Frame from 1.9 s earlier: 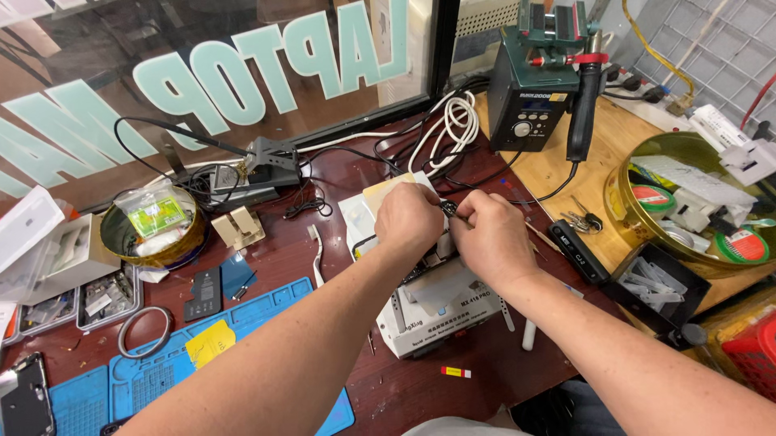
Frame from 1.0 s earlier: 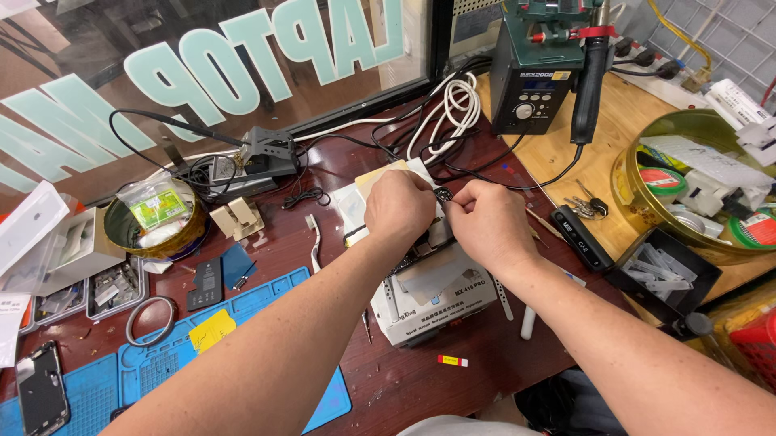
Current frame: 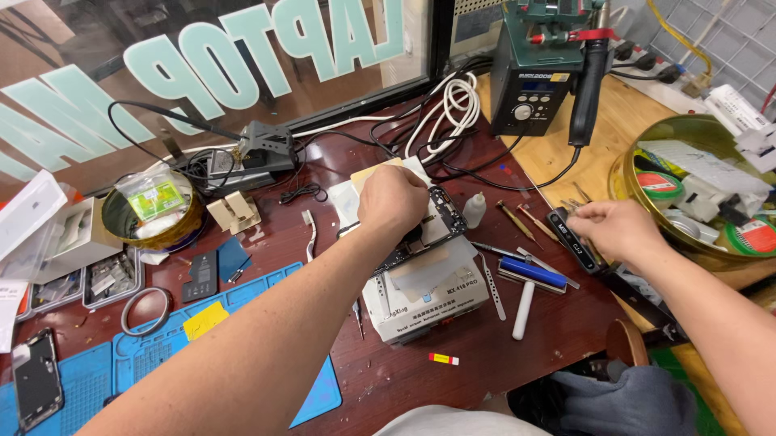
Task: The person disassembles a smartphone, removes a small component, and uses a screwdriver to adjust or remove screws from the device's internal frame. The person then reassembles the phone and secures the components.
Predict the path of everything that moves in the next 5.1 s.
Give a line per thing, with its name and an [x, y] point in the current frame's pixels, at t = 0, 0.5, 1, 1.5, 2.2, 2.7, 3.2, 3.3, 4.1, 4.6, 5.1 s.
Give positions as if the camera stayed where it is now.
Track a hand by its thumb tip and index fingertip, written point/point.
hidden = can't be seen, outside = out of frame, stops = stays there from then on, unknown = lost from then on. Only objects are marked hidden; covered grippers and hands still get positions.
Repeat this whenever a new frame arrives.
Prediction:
opened smartphone frame: [422, 230] [421, 233] [426, 229] [423, 235] [421, 233] [422, 234] [420, 235] [421, 234] [418, 232] [411, 229] [411, 205]
gold precision screwdriver: [570, 218] [552, 197] [530, 171] [463, 209] [458, 216] [459, 214] [450, 214] [452, 210] [487, 194] [476, 188] [495, 190]
left hand: [415, 197]/[426, 191] [418, 199]/[426, 194] [421, 199]/[429, 194] [422, 198]/[428, 192] [424, 195]/[430, 189] [426, 195]/[431, 190] [422, 195]/[429, 191] [422, 195]/[430, 190] [412, 198]/[417, 177] [345, 249]/[354, 255] [334, 203]/[352, 206]
right hand: [568, 223]/[570, 221] [510, 231]/[520, 226] [555, 146]/[540, 154] [465, 217]/[465, 199] [457, 221]/[458, 210] [456, 220]/[457, 209] [447, 219]/[452, 207] [447, 219]/[454, 207] [469, 198]/[473, 204] [464, 201]/[461, 200] [496, 195]/[485, 185]

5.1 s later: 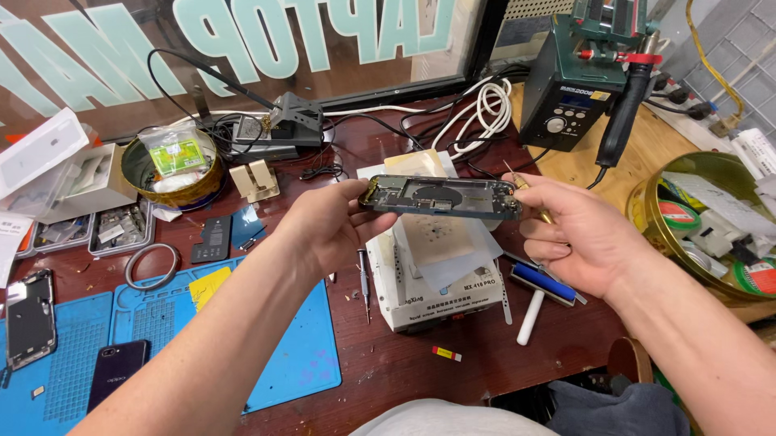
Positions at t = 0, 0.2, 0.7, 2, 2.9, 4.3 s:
opened smartphone frame: [440, 196] [447, 196] [444, 197] [447, 173] [454, 160] [441, 189]
gold precision screwdriver: [529, 194] [545, 188] [541, 183] [522, 198] [540, 180] [495, 204]
left hand: [362, 182]/[378, 188] [368, 183]/[382, 191] [364, 152]/[380, 162] [390, 148]/[425, 146] [425, 168]/[451, 161] [420, 205]/[414, 207]
right hand: [528, 199]/[519, 188] [535, 187]/[548, 188] [539, 195]/[543, 190] [512, 216]/[512, 210] [527, 190]/[508, 192] [474, 212]/[472, 217]

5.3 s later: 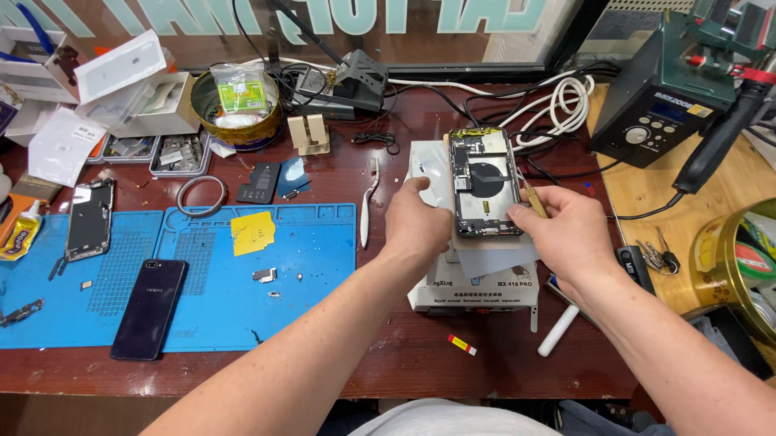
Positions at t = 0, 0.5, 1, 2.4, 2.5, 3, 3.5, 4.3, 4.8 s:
left hand: [439, 221]/[425, 180] [444, 200]/[422, 169] [441, 198]/[430, 158] [450, 200]/[450, 178] [450, 198]/[452, 176] [452, 197]/[458, 185] [454, 198]/[458, 186] [479, 240]/[450, 191] [479, 244]/[453, 196]

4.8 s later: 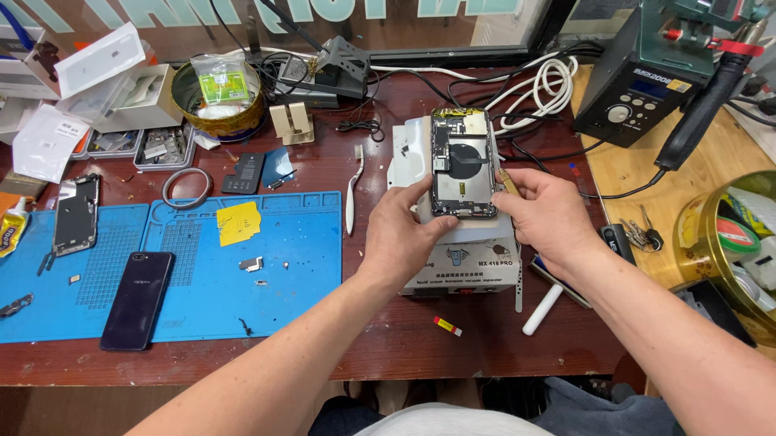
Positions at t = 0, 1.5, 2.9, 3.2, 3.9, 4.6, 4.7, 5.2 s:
gold precision screwdriver: [508, 183] [343, 250] hidden [364, 236] stops
silver precision screwdriver: hidden [381, 243] [458, 195] [489, 212] [520, 203] [474, 204] [470, 206] [444, 238]
left hand: [455, 225]/[429, 178] [338, 214]/[342, 217] [380, 232]/[392, 238] [405, 235]/[411, 246] [423, 228]/[436, 239] [383, 234]/[397, 239] [379, 233]/[392, 239] [369, 248]/[380, 252]
right hand: [495, 197]/[488, 180] [585, 171]/[574, 171] [448, 173]/[435, 190] [450, 212]/[435, 217] [473, 209]/[462, 207] [427, 206]/[421, 208] [412, 216]/[409, 211] [388, 244]/[381, 244]

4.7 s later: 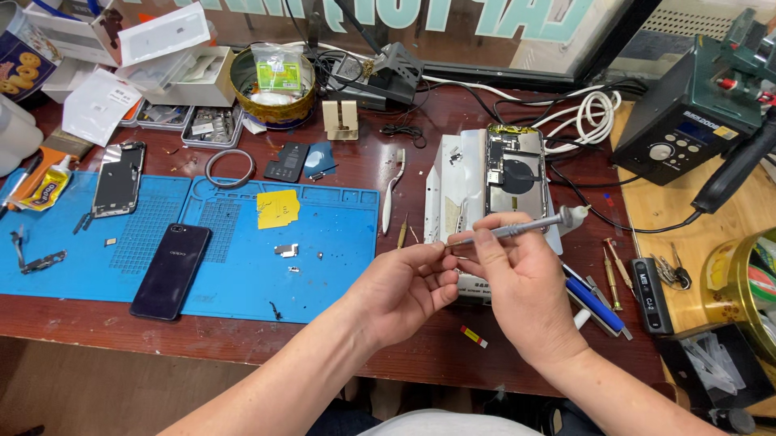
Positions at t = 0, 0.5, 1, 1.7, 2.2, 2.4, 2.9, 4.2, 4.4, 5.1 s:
silver precision screwdriver: [517, 229] [484, 257] [535, 268] [578, 258] [596, 265] [588, 259] [623, 242] [599, 207] [599, 208] [589, 209]
left hand: [437, 245]/[448, 252] [420, 257]/[431, 263] [453, 262]/[464, 271] [513, 270]/[523, 284] [538, 292]/[544, 300] [528, 285]/[533, 296] [517, 271]/[512, 277] [535, 250]/[536, 235] [534, 251]/[528, 233] [532, 251]/[534, 245]
right hand: [483, 233]/[476, 227] [451, 257]/[441, 255] [522, 260]/[508, 259] [584, 257]/[564, 260] [612, 268]/[592, 271] [597, 271]/[578, 268] [616, 236]/[607, 238] [592, 210]/[589, 214] [590, 211]/[588, 214] [575, 218]/[579, 220]

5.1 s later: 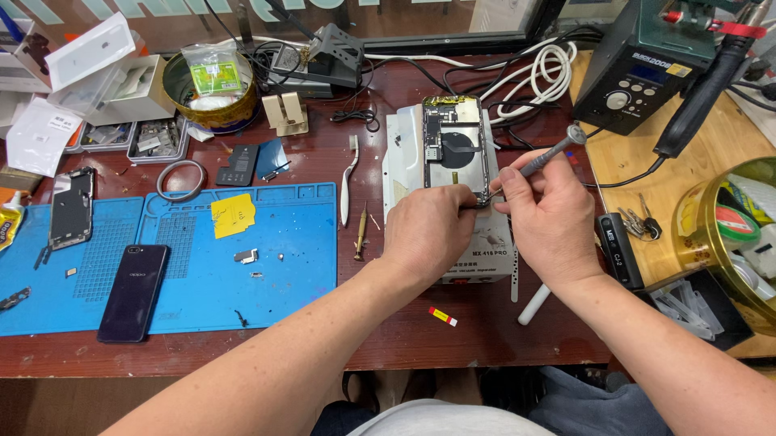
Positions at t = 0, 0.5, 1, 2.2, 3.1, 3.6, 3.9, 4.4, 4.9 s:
silver precision screwdriver: [538, 162] [565, 147] [546, 158] [549, 160] [548, 160] [546, 160] [543, 161] [536, 159] [545, 128]
left hand: [469, 212]/[474, 207] [471, 217]/[471, 205] [463, 241]/[470, 207] [462, 242]/[470, 207] [458, 237]/[467, 211] [458, 236]/[469, 211] [460, 235]/[469, 210] [460, 236]/[467, 207] [256, 224]/[259, 219]
right hand: [504, 172]/[511, 174] [531, 149]/[534, 151] [515, 161]/[520, 165] [515, 165]/[520, 167] [515, 164]/[520, 168] [514, 164]/[520, 166] [509, 166]/[517, 166] [501, 170]/[512, 171] [505, 132]/[514, 137]

